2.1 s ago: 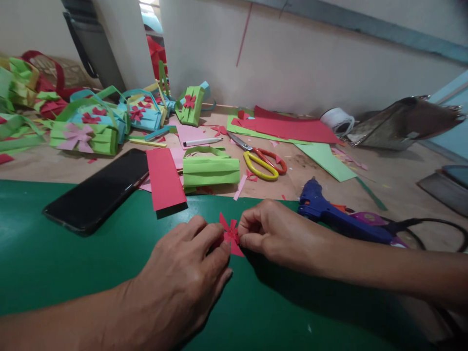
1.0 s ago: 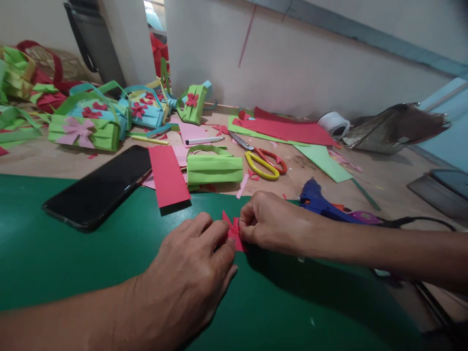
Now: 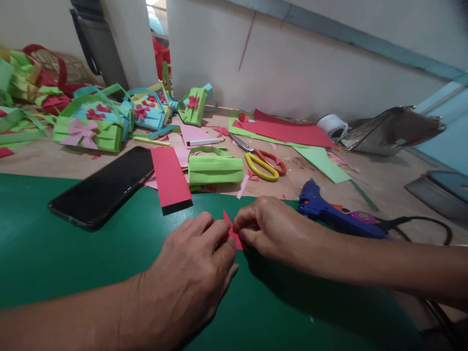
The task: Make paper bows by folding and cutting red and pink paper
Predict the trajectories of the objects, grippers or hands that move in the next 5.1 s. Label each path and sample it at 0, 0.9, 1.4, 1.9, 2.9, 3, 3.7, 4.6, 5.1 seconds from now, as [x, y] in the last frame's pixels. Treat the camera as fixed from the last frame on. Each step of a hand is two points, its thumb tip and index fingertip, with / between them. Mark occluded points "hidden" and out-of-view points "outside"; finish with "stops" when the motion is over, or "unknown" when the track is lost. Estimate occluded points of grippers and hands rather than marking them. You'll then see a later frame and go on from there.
red paper bow: [233, 231] [234, 232] [239, 230] [240, 232] [234, 231] [234, 231] [234, 229] [240, 229] [244, 228]
left hand: [236, 260]/[236, 255] [243, 266]/[244, 247] [243, 268]/[247, 245] [242, 268]/[239, 250] [242, 267]/[236, 254] [243, 267]/[236, 254] [243, 268]/[235, 259] [229, 227]/[223, 236] [237, 238]/[238, 238]
right hand: [252, 235]/[246, 246] [249, 227]/[238, 238] [256, 214]/[248, 217] [260, 237]/[264, 246] [261, 251]/[243, 241] [262, 249]/[244, 241] [257, 255]/[251, 249] [263, 221]/[245, 224] [263, 238]/[256, 234]

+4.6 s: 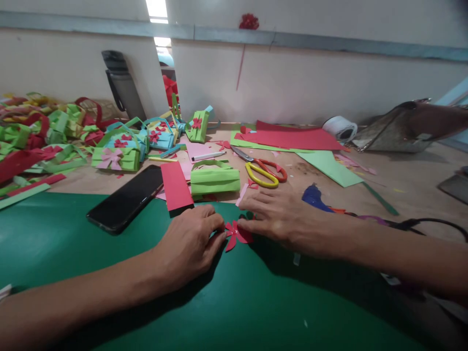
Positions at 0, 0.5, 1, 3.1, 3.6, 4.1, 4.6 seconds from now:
blue hot glue gun: [319, 202] [319, 202] [319, 202] hidden [291, 235] stops
left hand: [224, 231]/[220, 240] [230, 241]/[233, 241] [227, 241]/[232, 244] [225, 246]/[226, 251] [224, 245]/[225, 250] [226, 246]/[229, 245] [229, 246]/[229, 248]
right hand: [256, 225]/[241, 229] [258, 242]/[253, 239] [261, 236]/[252, 233] unknown

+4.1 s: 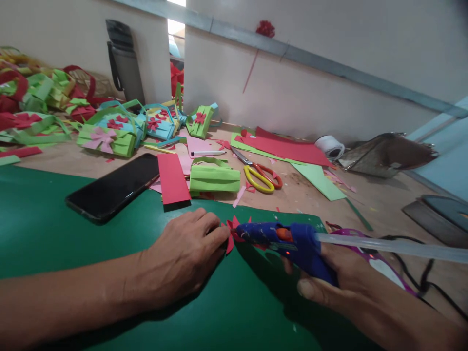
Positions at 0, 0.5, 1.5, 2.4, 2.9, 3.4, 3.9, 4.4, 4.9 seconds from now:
blue hot glue gun: [291, 243] [289, 241] [295, 249] [313, 204] [308, 210] [302, 217] stops
left hand: [223, 247]/[225, 245] [227, 247]/[224, 249] [231, 249]/[225, 247] [227, 248]/[222, 250] [228, 246]/[223, 249] [227, 245]/[225, 246] [227, 244]/[226, 247] [222, 235]/[225, 240] [221, 237]/[223, 240]
right hand: [292, 277]/[284, 265] [291, 277]/[293, 279] [294, 286]/[296, 288] [328, 217]/[306, 196] [279, 228]/[250, 220] [260, 227]/[229, 228] [261, 231]/[228, 229] [255, 229]/[225, 231] [251, 231]/[250, 234]

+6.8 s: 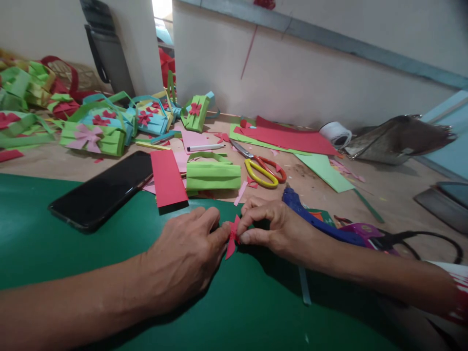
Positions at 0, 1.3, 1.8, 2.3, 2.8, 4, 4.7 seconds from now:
right hand: [238, 236]/[238, 243] [240, 227]/[249, 239] [239, 228]/[248, 240] [238, 229]/[242, 235] [235, 229]/[236, 236] [244, 224]/[240, 236] [247, 256]/[236, 248]

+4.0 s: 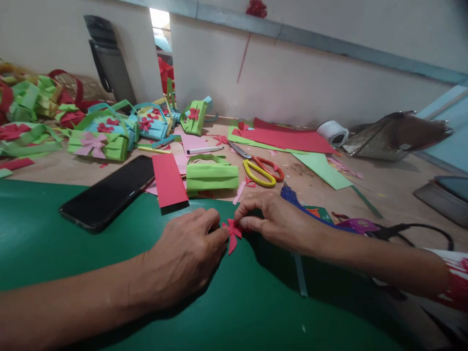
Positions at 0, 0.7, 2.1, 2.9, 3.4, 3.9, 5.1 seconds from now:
red paper bow: [233, 232] [233, 232] [232, 226] [231, 224] stops
right hand: [242, 221]/[239, 233] [245, 250]/[236, 244] [244, 232]/[244, 238] [237, 233]/[244, 241] [240, 228]/[251, 240] [238, 225]/[248, 236] [242, 224]/[245, 236]

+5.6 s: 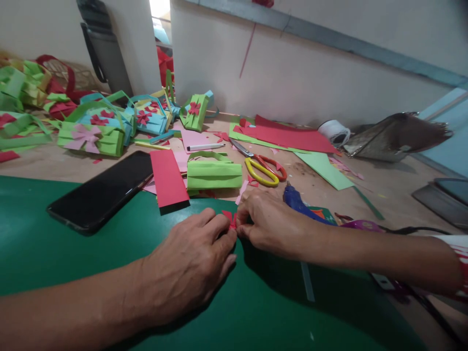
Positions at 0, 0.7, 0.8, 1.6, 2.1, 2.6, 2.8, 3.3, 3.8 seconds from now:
red paper bow: [232, 221] [236, 223] [236, 223] [236, 226] [234, 227] [236, 229] [235, 230] [236, 215] [257, 211]
left hand: [237, 256]/[235, 245] [239, 259]/[236, 250] [239, 258]/[237, 248] [234, 249]/[241, 237] [232, 253]/[236, 250] [233, 253]/[237, 251] [233, 255]/[234, 258] [225, 231]/[220, 245] [270, 225]/[261, 217]
right hand: [247, 229]/[253, 238] [264, 227]/[256, 235] [270, 236]/[245, 233] [264, 244]/[237, 237] [262, 243]/[239, 238] [252, 212]/[241, 213] [240, 215]/[226, 215] [247, 212]/[247, 212] [276, 209]/[272, 212]

